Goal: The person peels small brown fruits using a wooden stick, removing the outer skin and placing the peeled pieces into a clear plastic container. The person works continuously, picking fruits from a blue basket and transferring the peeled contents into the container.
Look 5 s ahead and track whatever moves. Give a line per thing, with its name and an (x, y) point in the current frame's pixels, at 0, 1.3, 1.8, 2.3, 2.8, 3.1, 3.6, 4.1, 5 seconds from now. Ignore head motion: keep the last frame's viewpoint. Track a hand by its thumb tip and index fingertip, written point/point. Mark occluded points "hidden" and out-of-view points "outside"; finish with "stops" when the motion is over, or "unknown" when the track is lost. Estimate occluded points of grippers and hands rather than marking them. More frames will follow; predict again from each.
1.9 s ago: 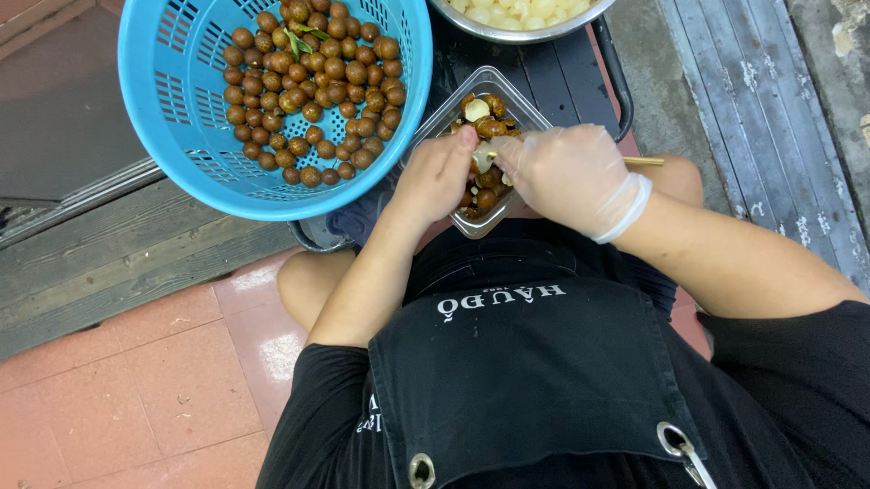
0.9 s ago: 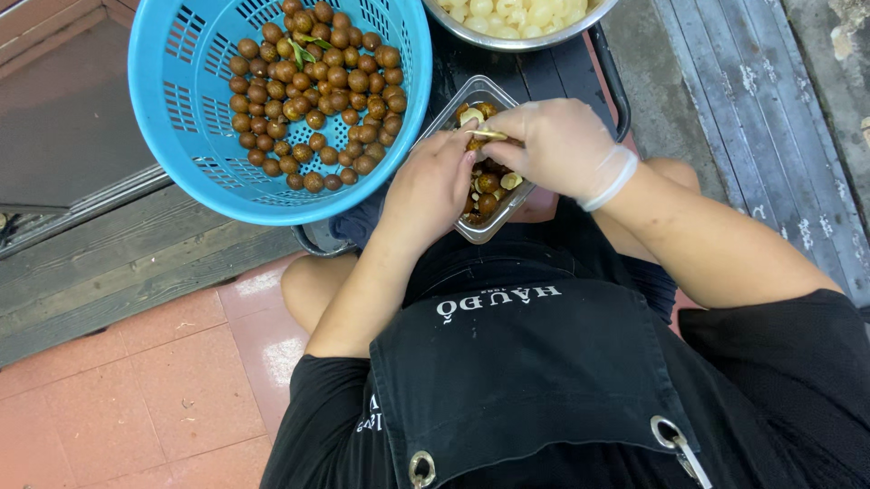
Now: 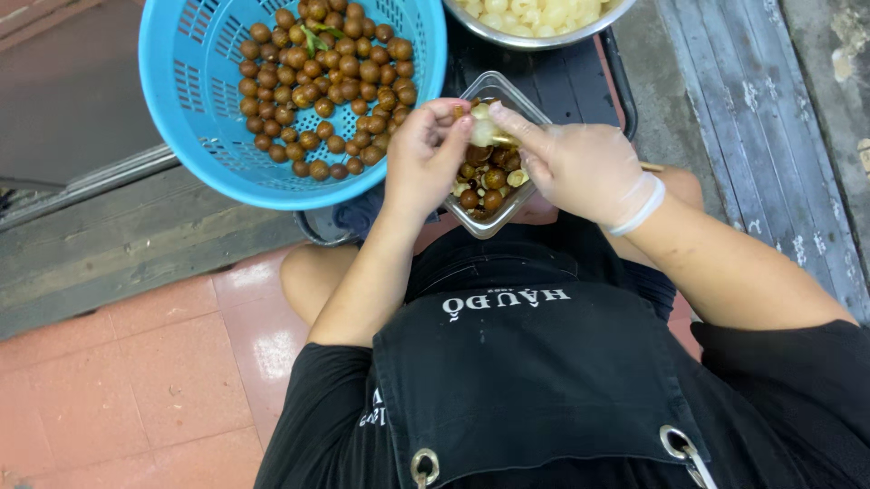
wooden peeling stick with metal tip: (585, 153) hidden (670, 144) (684, 134) (524, 108) (526, 143) (510, 143) stops
small brown longan fruit: hidden (327, 60) (463, 109) (475, 127) (482, 148) (480, 139) (483, 136) (479, 133) (483, 143)
left hand: (470, 124)/(468, 107) (336, 90)/(315, 41) (452, 122)/(459, 78) (476, 137)/(481, 106) (480, 161)/(494, 125) (476, 160)/(487, 111) (487, 158)/(483, 114) (486, 154)/(476, 114) (491, 156)/(489, 120)
right hand: (526, 149)/(497, 108) (523, 131)/(496, 100) (516, 137)/(481, 91) (527, 142)/(481, 101) (533, 121)/(517, 101) (535, 153)/(530, 125) (530, 151)/(522, 144) (521, 147)/(513, 140) (513, 156)/(518, 146)

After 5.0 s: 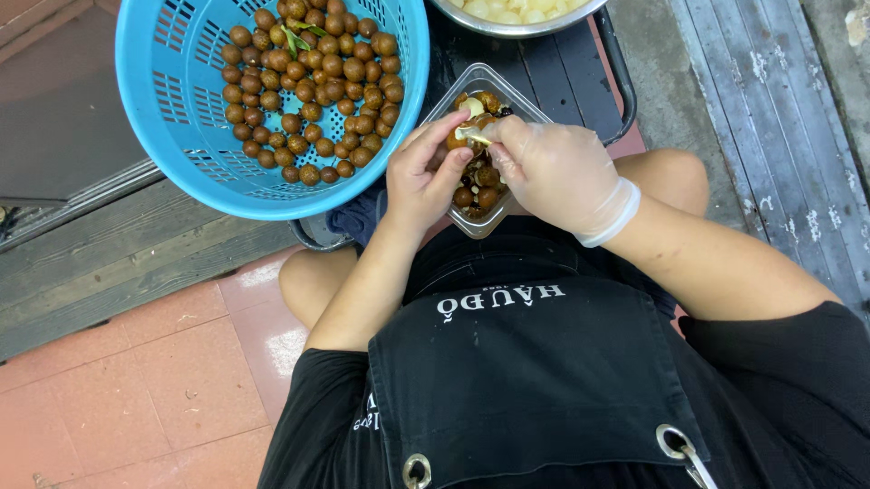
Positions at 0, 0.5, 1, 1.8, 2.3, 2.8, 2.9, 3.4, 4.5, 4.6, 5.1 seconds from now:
wooden peeling stick with metal tip: (480, 139) (630, 163) (628, 156) (535, 151) (485, 148) (510, 121) (504, 123) (479, 135) (551, 126) (550, 124) (646, 48)
small brown longan fruit: (461, 139) (462, 157) (468, 144) (466, 154) (457, 146) (467, 154) (463, 154) (470, 144) (516, 100) (522, 89) hidden
left hand: (470, 151)/(465, 115) (452, 123)/(471, 156) (459, 138)/(467, 131) (443, 125)/(476, 166) (440, 116)/(463, 168) (453, 145)/(460, 155) (463, 154)/(464, 144) (460, 151)/(466, 110) (469, 154)/(470, 117) (476, 171)/(475, 123) (329, 131)/(314, 94)
right hand: (490, 151)/(495, 139) (503, 168)/(507, 158) (491, 155)/(509, 149) (493, 161)/(481, 172) (494, 150)/(484, 168) (494, 144)/(485, 141) (487, 147)/(477, 137) (476, 141)/(478, 130) (531, 104)/(534, 114) (547, 90)/(550, 105) outside

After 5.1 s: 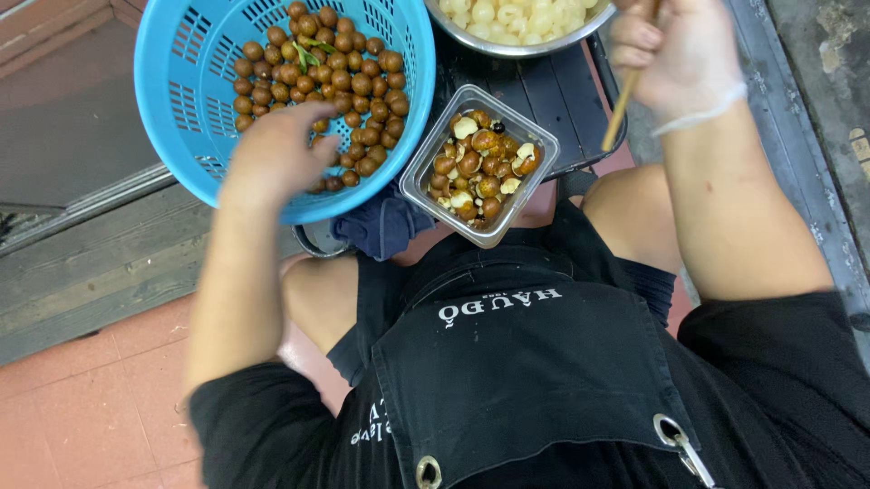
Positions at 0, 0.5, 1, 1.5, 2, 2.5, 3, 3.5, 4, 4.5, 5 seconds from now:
wooden peeling stick with metal tip: (631, 75) (621, 110) (563, 170) (550, 316) (479, 148) (660, 147) (635, 166) (557, 158) (491, 151) (486, 157) (628, 183)
small brown longan fruit: hidden hidden hidden hidden (375, 86) (474, 139) (479, 158) (478, 165) (469, 145) (474, 153) (472, 167)
left hand: (334, 148)/(322, 112) (323, 170)/(281, 95) (279, 101)/(286, 71) (293, 109)/(279, 87) (375, 112)/(371, 66) (462, 140)/(482, 120) (474, 161)/(487, 154) (472, 173)/(487, 146) (468, 165)/(462, 126) (474, 167)/(479, 131) (462, 129)/(477, 148)
right hand: outside/(648, 1) (632, 49)/(600, 40) (534, 174)/(527, 169) (680, 263)/(668, 309) (491, 169)/(463, 143) (512, 159)/(474, 119) (509, 172)/(478, 143) (515, 160)/(502, 130) (504, 160)/(496, 155) (497, 165)/(493, 155) (494, 173)/(505, 164)

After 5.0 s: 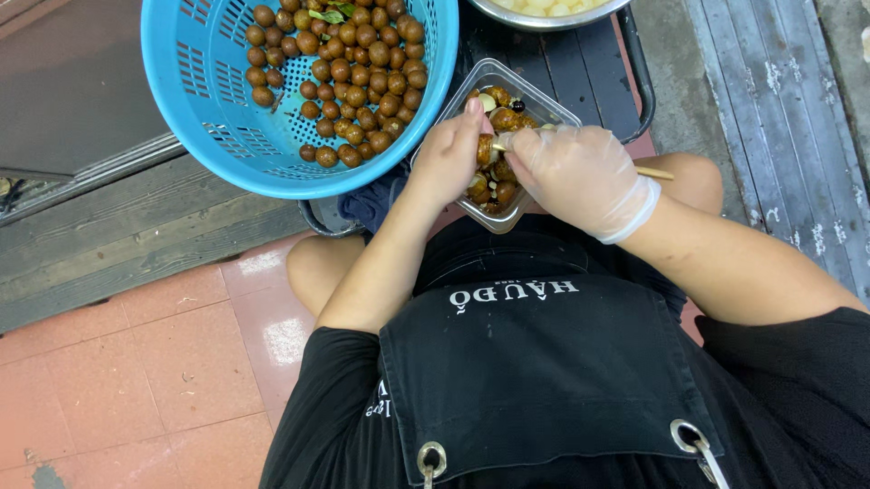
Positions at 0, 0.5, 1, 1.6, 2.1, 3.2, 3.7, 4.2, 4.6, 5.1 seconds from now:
wooden peeling stick with metal tip: (647, 171) (649, 164) (618, 166) (584, 167) (516, 131) hidden (557, 50) (614, 92) (673, 137) (677, 131)
small brown longan fruit: (485, 149) (491, 147) (487, 150) (482, 142) (494, 131) (532, 87) hidden hidden hidden hidden
small brown longan fruit: hidden hidden hidden hidden hidden hidden hidden (387, 40) (478, 109) (482, 119)
left hand: (476, 109)/(491, 130) (481, 129)/(488, 134) (474, 121)/(487, 155) (477, 130)/(487, 151) (492, 153)/(500, 116) (488, 156)/(484, 120) (310, 49)/(299, 34) (380, 64)/(382, 20) (467, 123)/(477, 76) (478, 134)/(481, 97)
right hand: (508, 156)/(520, 147) (512, 154)/(520, 147) (512, 152)/(507, 166) (502, 140)/(503, 160) (508, 141)/(506, 126) (552, 100)/(536, 53) (567, 64)/(562, 9) (515, 134)/(488, 109) (519, 130)/(490, 85) (519, 141)/(487, 97)

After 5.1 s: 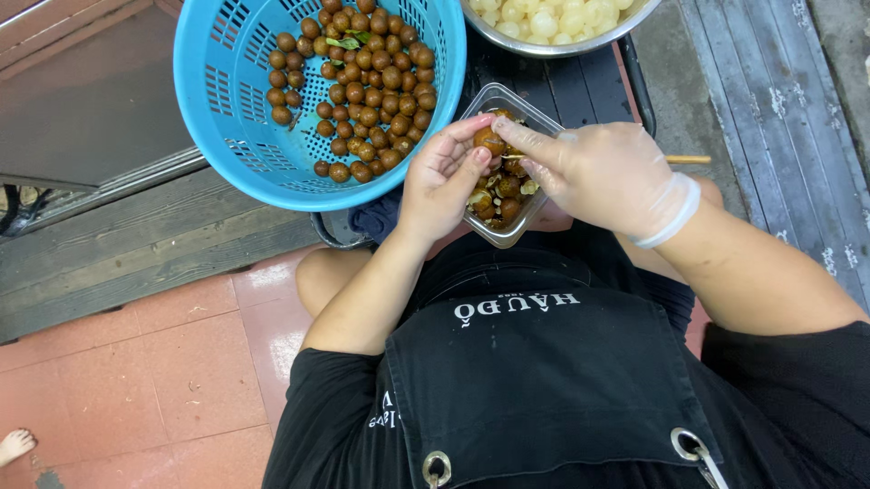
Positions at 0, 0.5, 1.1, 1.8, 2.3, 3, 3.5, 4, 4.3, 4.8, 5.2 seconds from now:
wooden peeling stick with metal tip: (680, 159) (654, 167) hidden hidden (507, 147) (508, 149) (503, 150) (503, 146) (654, 179) (511, 150) hidden
small brown longan fruit: (489, 140) (485, 141) (493, 163) (494, 175) (485, 143) (491, 150) (492, 154) (494, 149) (495, 154) (502, 156) (494, 154)
left hand: (484, 154)/(488, 119) (485, 154)/(481, 121) (484, 170)/(497, 143) (483, 165)/(502, 132) (473, 142)/(490, 123) (482, 140)/(500, 129) (483, 137)/(499, 130) (483, 135)/(494, 133) (485, 135)/(496, 139) (496, 142)/(504, 139) (492, 150)/(494, 136)
right hand: (525, 163)/(495, 120) (514, 152)/(489, 119) (527, 134)/(509, 114) (535, 142)/(514, 115) (527, 158)/(521, 144) (524, 153)/(523, 146) (512, 152)/(515, 146) (509, 152)/(515, 150) (509, 161)/(525, 156) (518, 156)/(523, 146) (517, 155)/(519, 156)

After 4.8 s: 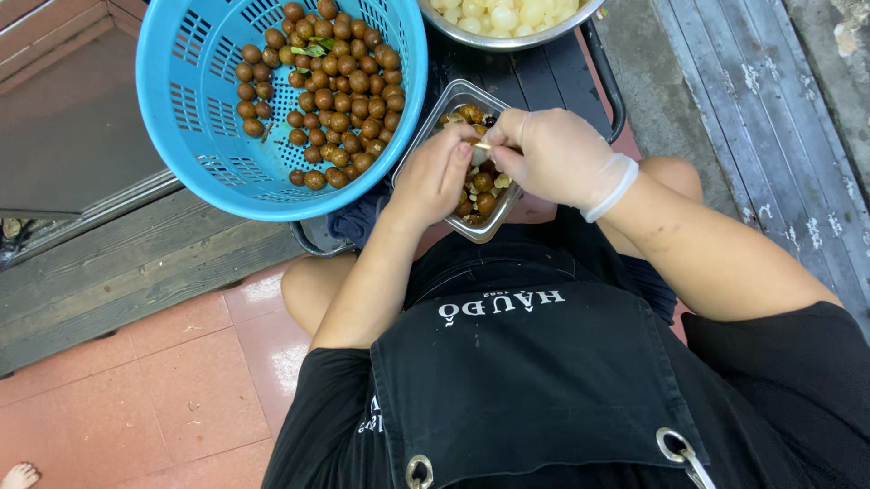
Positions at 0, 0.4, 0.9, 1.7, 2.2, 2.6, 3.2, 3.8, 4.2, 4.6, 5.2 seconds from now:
wooden peeling stick with metal tip: (483, 145) hidden hidden hidden (618, 151) (612, 169) hidden hidden hidden (638, 155) hidden
small brown longan fruit: (474, 152) (466, 151) (467, 151) (462, 136) (458, 143) (454, 135) (451, 137) (453, 143) (454, 137) (476, 140) hidden
left hand: (467, 139)/(475, 135) (463, 147)/(465, 133) (457, 147)/(477, 133) (451, 141)/(459, 125) (466, 155)/(464, 120) (461, 153)/(457, 108) (453, 148)/(458, 112) (449, 155)/(459, 117) (449, 157)/(452, 113) (405, 168)/(403, 115) (371, 79)/(365, 58)
right hand: (490, 151)/(494, 141) (489, 150)/(491, 151) (493, 153)/(494, 165) (488, 139)/(483, 146) (481, 151)/(492, 142) (484, 148)/(493, 143) (474, 140)/(477, 150) (470, 146)/(471, 157) (473, 142)/(475, 155) (507, 159)/(519, 156) (501, 186)/(476, 166)

